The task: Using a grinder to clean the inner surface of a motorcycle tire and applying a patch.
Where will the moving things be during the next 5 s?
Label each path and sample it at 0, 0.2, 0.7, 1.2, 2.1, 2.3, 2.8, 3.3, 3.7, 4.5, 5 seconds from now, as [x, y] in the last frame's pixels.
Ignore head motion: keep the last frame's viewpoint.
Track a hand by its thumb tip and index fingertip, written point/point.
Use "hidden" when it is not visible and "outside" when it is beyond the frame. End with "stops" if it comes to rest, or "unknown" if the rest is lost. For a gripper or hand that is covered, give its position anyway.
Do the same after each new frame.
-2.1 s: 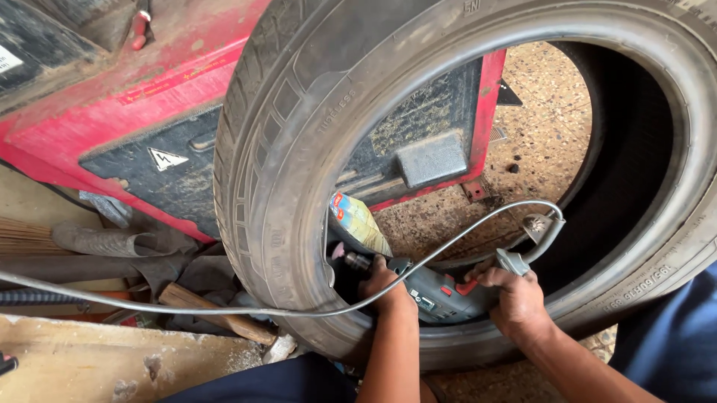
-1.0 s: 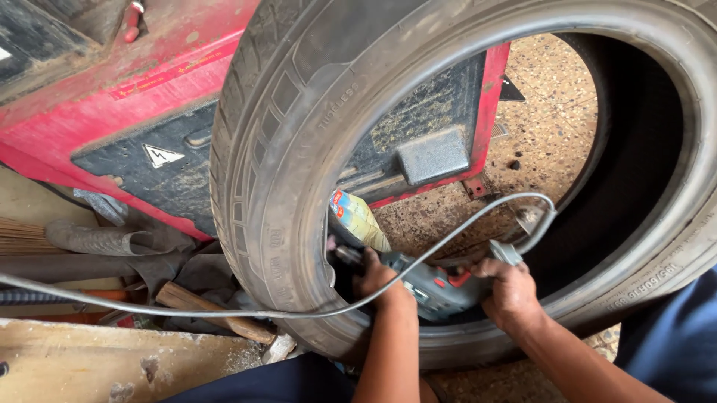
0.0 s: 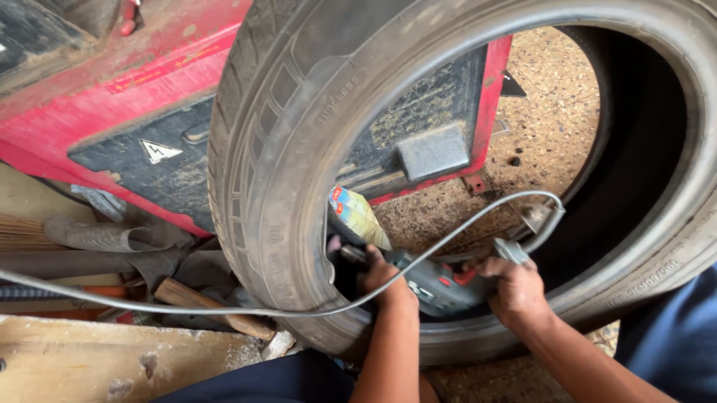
grey electric drill with grinding stone: [443, 287] [456, 289] [457, 285] [450, 284] [454, 287] [442, 280] [460, 282] [461, 285] [484, 291] [458, 289] [458, 295]
left hand: [367, 244]/[371, 256] [386, 252]/[394, 266] [394, 252]/[399, 262] [379, 245]/[390, 260] [386, 257]/[393, 261] [385, 255]/[384, 262] [399, 257]/[407, 258] [401, 264]/[388, 264] [466, 262]/[453, 262] [451, 256]/[434, 268] [448, 265]/[428, 270]
right hand: [487, 271]/[486, 262] [501, 273]/[495, 265] [502, 271]/[497, 261] [491, 267]/[487, 258] [494, 267]/[490, 261] [482, 263]/[479, 255] [498, 265]/[492, 257] [501, 264]/[493, 258] [501, 267]/[496, 260] [478, 265]/[472, 256] [475, 284]/[466, 275]

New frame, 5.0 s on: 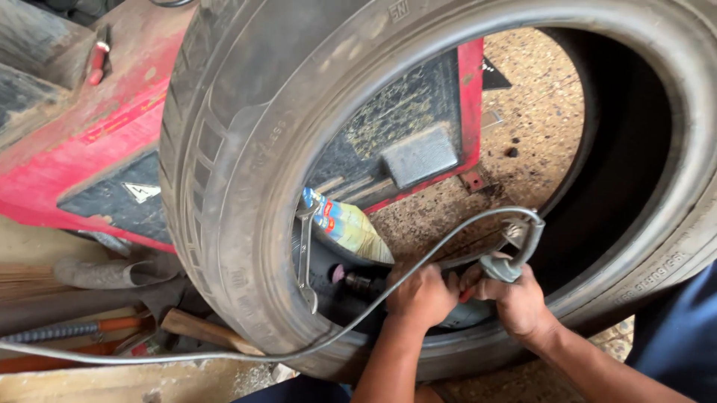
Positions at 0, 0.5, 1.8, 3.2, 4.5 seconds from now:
grey electric drill with grinding stone: [465, 302] [457, 311] [449, 296] [480, 295] [453, 295]
left hand: [454, 271]/[434, 276] [451, 277]/[433, 281] [437, 265]/[424, 272] [481, 268]/[454, 275] [449, 269]/[425, 272]
right hand: [482, 289]/[472, 280] [475, 311]/[467, 301] [469, 276]/[461, 269] [495, 267]/[484, 264] [466, 267]/[460, 262]

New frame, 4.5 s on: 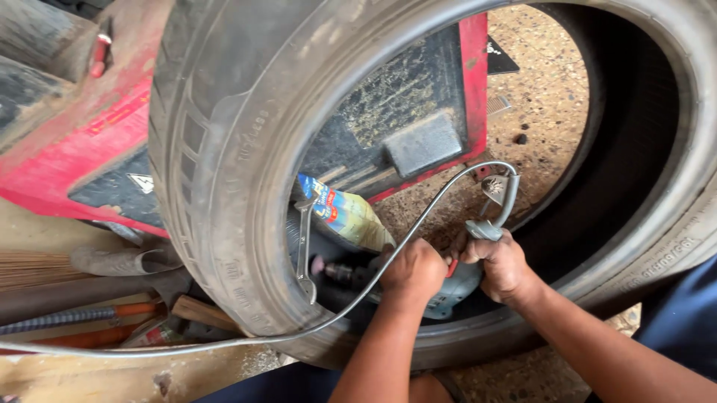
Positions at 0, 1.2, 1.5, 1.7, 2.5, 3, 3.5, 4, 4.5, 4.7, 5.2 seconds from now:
grey electric drill with grinding stone: [456, 284] [490, 284] [491, 289] [484, 272] [517, 276] [490, 264] stops
black rubber tire: [255, 151] [255, 151] [255, 151] [255, 151] [277, 154] [287, 151] [291, 157] [287, 144] [267, 136] [259, 136] [266, 127]
left hand: [451, 259]/[427, 262] [482, 258]/[464, 268] [475, 257]/[460, 265] [480, 264]/[470, 269] [487, 318]/[467, 286] [339, 289]/[322, 289] [361, 289]/[347, 296] [347, 293]/[331, 295] [339, 287]/[324, 296] [340, 288]/[326, 294] [339, 280]/[326, 282]
right hand: [467, 256]/[462, 251] [495, 262]/[486, 258] [491, 278]/[481, 269] [482, 290]/[477, 274] [603, 226]/[625, 155] [387, 317]/[376, 298] [349, 267]/[350, 265] [362, 287]/[338, 265] [351, 285]/[331, 264] [359, 284]/[342, 260] [349, 291]/[342, 275]

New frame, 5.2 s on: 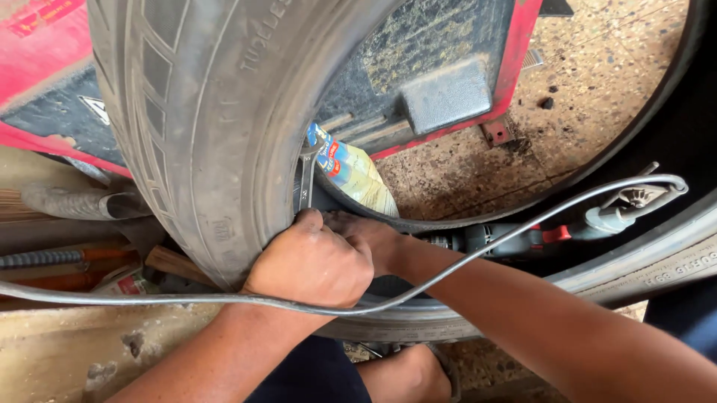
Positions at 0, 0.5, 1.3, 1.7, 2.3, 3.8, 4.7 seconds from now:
black rubber tire: [269, 54] [264, 58] [290, 59] [277, 77] [280, 74] [259, 84] [248, 95]
left hand: [348, 262]/[332, 263] [353, 261]/[339, 255] [352, 264]/[339, 256] [354, 267]/[337, 265] [353, 264]/[341, 253] [328, 255]/[293, 254] [331, 251]/[293, 261]
right hand: [346, 267]/[338, 249] [296, 225]/[284, 224] [345, 252]/[339, 252] [311, 239]/[313, 234] [352, 271]/[340, 247] [351, 279]/[328, 252] [321, 279]/[320, 277]

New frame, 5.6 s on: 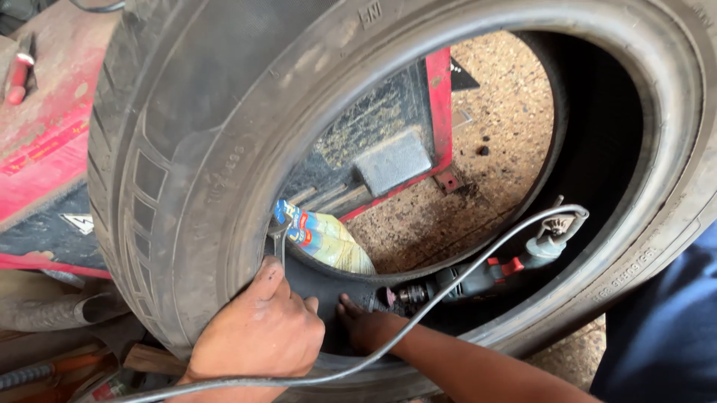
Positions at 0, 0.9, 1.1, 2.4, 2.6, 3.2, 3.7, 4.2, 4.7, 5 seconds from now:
black rubber tire: [231, 193] [239, 186] [244, 185] [265, 179] [265, 181] [247, 199] [253, 196] [256, 178] [249, 142] [241, 165]
left hand: [313, 312]/[281, 322] [316, 318]/[290, 328] [316, 319]/[288, 333] [314, 328]/[291, 338] [318, 327]/[292, 338] [320, 320]/[290, 321] [324, 326]/[289, 340] [313, 327]/[290, 335] [318, 306]/[295, 317] [322, 298]/[297, 306]
right hand: [347, 334]/[333, 308] [353, 336]/[342, 305] [355, 332]/[353, 318] [386, 338]/[384, 327] [369, 330]/[352, 312] [347, 308]/[310, 288] [364, 341]/[349, 322] [350, 334]/[353, 320] [364, 314]/[372, 307] [372, 299]/[355, 287]

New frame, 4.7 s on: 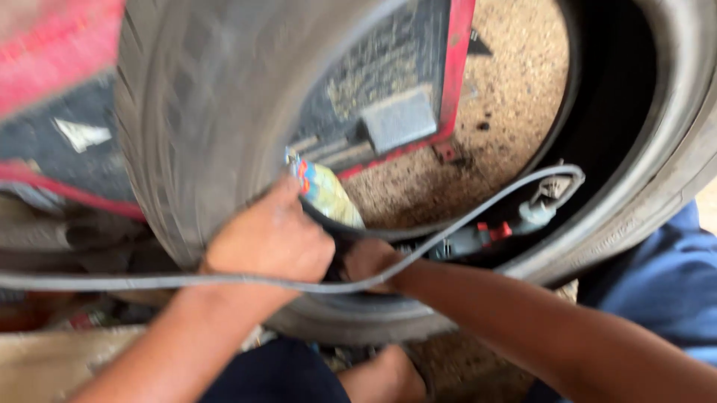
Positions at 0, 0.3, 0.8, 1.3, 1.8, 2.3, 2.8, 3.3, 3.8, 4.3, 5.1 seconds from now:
black rubber tire: [263, 67] [253, 88] [254, 93] [254, 94] [249, 92] [258, 81] [280, 74] [294, 61] [296, 61] [305, 53] [296, 51]
left hand: [314, 248]/[289, 257] [320, 239]/[293, 246] [322, 236]/[296, 251] [322, 238]/[296, 247] [316, 239]/[290, 252] [318, 236]/[295, 243] [327, 245]/[306, 246] [327, 249]/[305, 252] [327, 245]/[301, 256] [331, 243]/[307, 252] [331, 236]/[309, 241]
right hand: [350, 279]/[359, 274] [360, 266]/[343, 253] [362, 266]/[350, 254] [302, 262]/[294, 261] [344, 268]/[343, 266] [344, 251]/[338, 246] [390, 266]/[388, 255] [381, 274]/[383, 267] [358, 220]/[346, 212] [355, 228]/[341, 216] [357, 229]/[356, 218]

